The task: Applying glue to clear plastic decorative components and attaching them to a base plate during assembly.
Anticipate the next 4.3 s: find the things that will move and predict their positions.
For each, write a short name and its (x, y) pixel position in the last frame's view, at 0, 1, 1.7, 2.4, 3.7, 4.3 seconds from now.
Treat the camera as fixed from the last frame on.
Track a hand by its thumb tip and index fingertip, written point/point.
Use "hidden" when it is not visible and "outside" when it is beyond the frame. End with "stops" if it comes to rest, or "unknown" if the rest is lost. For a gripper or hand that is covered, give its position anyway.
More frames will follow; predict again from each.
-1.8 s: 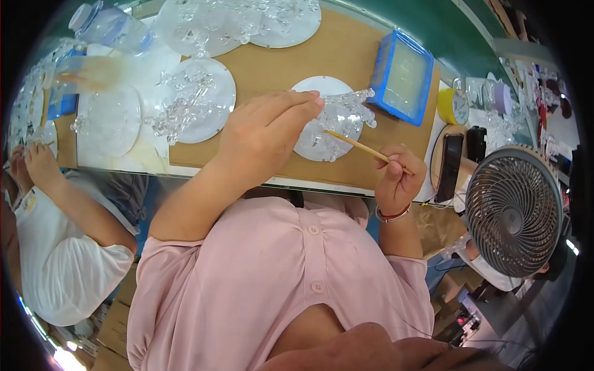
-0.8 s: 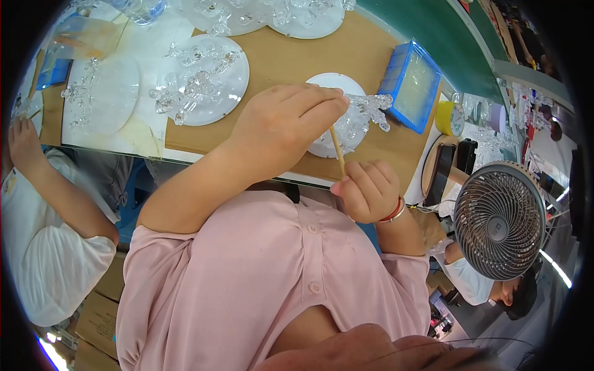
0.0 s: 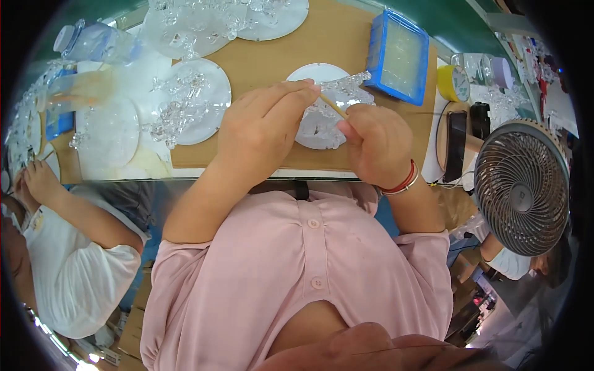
wooden-handled glue brush: (336, 109) (367, 118) (383, 115) (396, 116) (407, 132) (397, 126)
clear cross ornament on white round base: (323, 105) (332, 104) (334, 106) (335, 108) (328, 108) (324, 108)
left hand: (301, 101)/(313, 92) (295, 100)/(309, 92) (291, 100)/(302, 93) (290, 97)/(296, 88) (286, 91)/(290, 82) (285, 89)/(285, 82)
right hand: (337, 126)/(346, 120) (369, 125)/(382, 125) (382, 118)/(395, 112) (393, 120)/(406, 118) (413, 137)/(420, 132) (400, 131)/(407, 129)

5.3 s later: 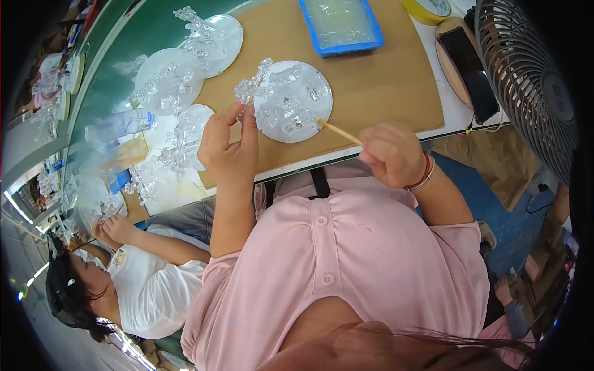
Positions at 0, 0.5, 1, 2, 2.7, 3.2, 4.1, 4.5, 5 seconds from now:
wooden-handled glue brush: (353, 139) (360, 124) (358, 134) (351, 146) (388, 67) (385, 56) (359, 117) (354, 134) (348, 130)
clear cross ornament on white round base: (291, 101) (291, 106) (293, 104) (288, 114) (279, 101) (280, 99) (281, 104) (282, 108) (283, 111)
left hand: (248, 110)/(239, 105) (245, 108)/(241, 83) (263, 126)/(235, 90) (305, 153)/(250, 118) (310, 129)/(241, 99) (295, 131)/(246, 94) (268, 126)/(250, 111) (282, 131)/(264, 126) (281, 142)/(253, 129)
right hand: (362, 146)/(367, 142) (369, 134)/(375, 129) (366, 148)/(373, 142) (360, 156)/(367, 152) (415, 80)/(421, 75) (415, 66)/(421, 59) (373, 120)/(376, 119) (367, 137)/(370, 135) (358, 135)/(364, 130)

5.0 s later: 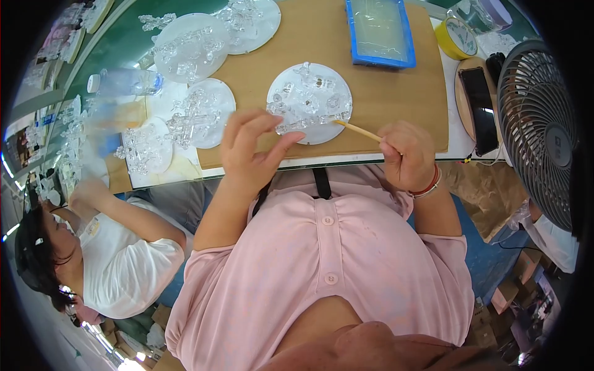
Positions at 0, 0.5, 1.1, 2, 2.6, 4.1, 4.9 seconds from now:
wooden-handled glue brush: (370, 135) (371, 138) (369, 129) (373, 132) (372, 150) (380, 137) (443, 138)
clear cross ornament on white round base: (309, 104) (310, 104) (299, 112) (307, 110) (308, 110) (312, 107) (329, 89)
left hand: (298, 134)/(277, 114) (290, 139)/(283, 101) (276, 133)/(274, 117) (303, 145)/(295, 133) (306, 140)/(297, 133) (312, 133)/(309, 119) (291, 63)/(296, 48)
right hand: (377, 143)/(385, 139) (381, 142)/(388, 139) (386, 134)/(391, 135) (381, 136)/(388, 134) (386, 154)/(393, 153) (389, 143)/(394, 142) (476, 180)/(477, 167)

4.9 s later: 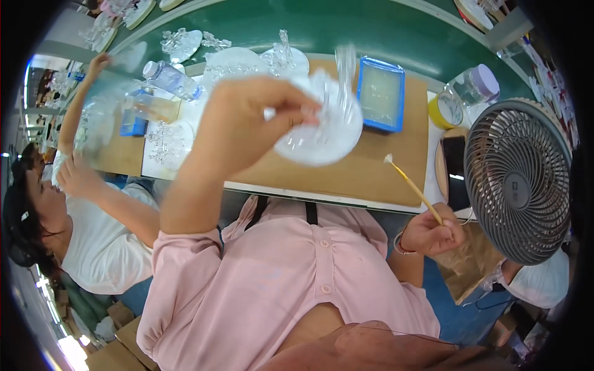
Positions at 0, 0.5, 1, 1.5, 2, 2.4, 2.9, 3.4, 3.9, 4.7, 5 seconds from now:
wooden-handled glue brush: (416, 190) (408, 187) (402, 179) (395, 172) (407, 173) (429, 166) (393, 119) (396, 114) (408, 115) (357, 186) (339, 169)
clear cross ornament on white round base: (318, 121) (329, 17) (323, 28) stops
clear cross ornament on white round base: (234, 66) (234, 66) (234, 66) (233, 76) (218, 43) (272, 168) (294, 140) (312, 148) (314, 146) stops
left hand: (306, 110)/(312, 101) (320, 0)/outside (262, 28)/(282, 26) (221, 94)/(228, 65) (185, 57)/(190, 48) (250, 128)/(245, 111) (274, 126)/(272, 112) (291, 135)/(290, 125) (292, 140)/(289, 129) (287, 139)/(289, 128) (287, 139)/(289, 130)
right hand: (441, 227)/(444, 217) (423, 233)/(427, 218) (413, 213)/(419, 202) (407, 209)/(413, 197) (418, 209)/(422, 199) (440, 204)/(449, 191) (407, 121)/(409, 118) (405, 109)/(410, 111) (418, 108)/(422, 111) (370, 196)/(376, 189) (339, 189)/(346, 181)

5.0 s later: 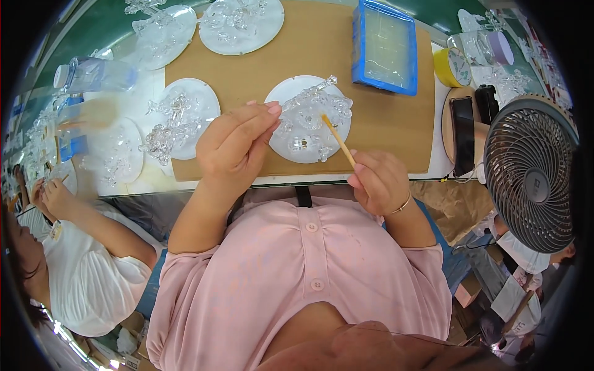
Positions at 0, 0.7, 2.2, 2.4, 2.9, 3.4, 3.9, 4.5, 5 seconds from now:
wooden-handled glue brush: (344, 148) (357, 141) (309, 140) (321, 118) (343, 128) (342, 138) (304, 155) (322, 148) (337, 142)
clear cross ornament on white round base: (309, 119) (303, 120) (302, 119) (303, 122) (307, 120) (290, 121) (284, 120) (279, 121) (258, 119)
left hand: (271, 119)/(275, 109) (280, 119)/(283, 109) (282, 122)/(286, 108) (287, 119)/(290, 106) (283, 117)/(301, 97) (262, 119)/(275, 100) (273, 121)/(274, 102) (272, 132)/(281, 108) (248, 138)/(250, 108)
right hand: (348, 173)/(357, 166) (371, 149)/(373, 145) (317, 165)/(315, 158) (336, 132)/(337, 126) (355, 152)/(352, 146) (366, 149)/(366, 142) (325, 181)/(317, 175) (328, 154)/(338, 145) (351, 155)/(358, 145)

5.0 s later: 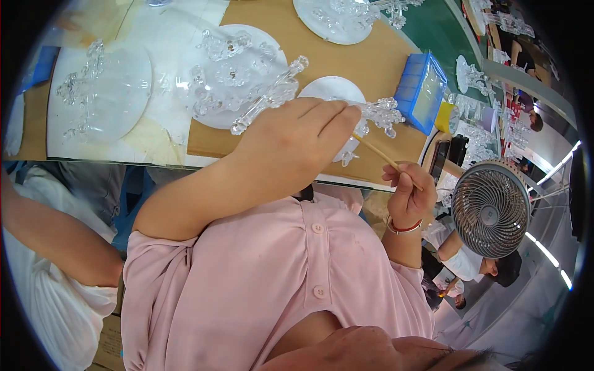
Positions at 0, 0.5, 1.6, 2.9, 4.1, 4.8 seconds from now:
wooden-handled glue brush: (386, 159) (404, 144) (443, 136) (408, 133) (390, 166) (393, 160)
clear cross ornament on white round base: (338, 116) (338, 114) (361, 104) (355, 101) (358, 113) (350, 119)
left hand: (330, 133)/(357, 110) (327, 126)/(356, 103) (342, 101)/(364, 80) (336, 103)/(369, 86) (326, 121)/(355, 103) (322, 151)/(348, 134)
right hand: (401, 174)/(401, 166) (416, 153)/(414, 146) (460, 144)/(456, 143) (426, 145)/(420, 140) (405, 173)/(402, 169) (406, 173)/(405, 170)

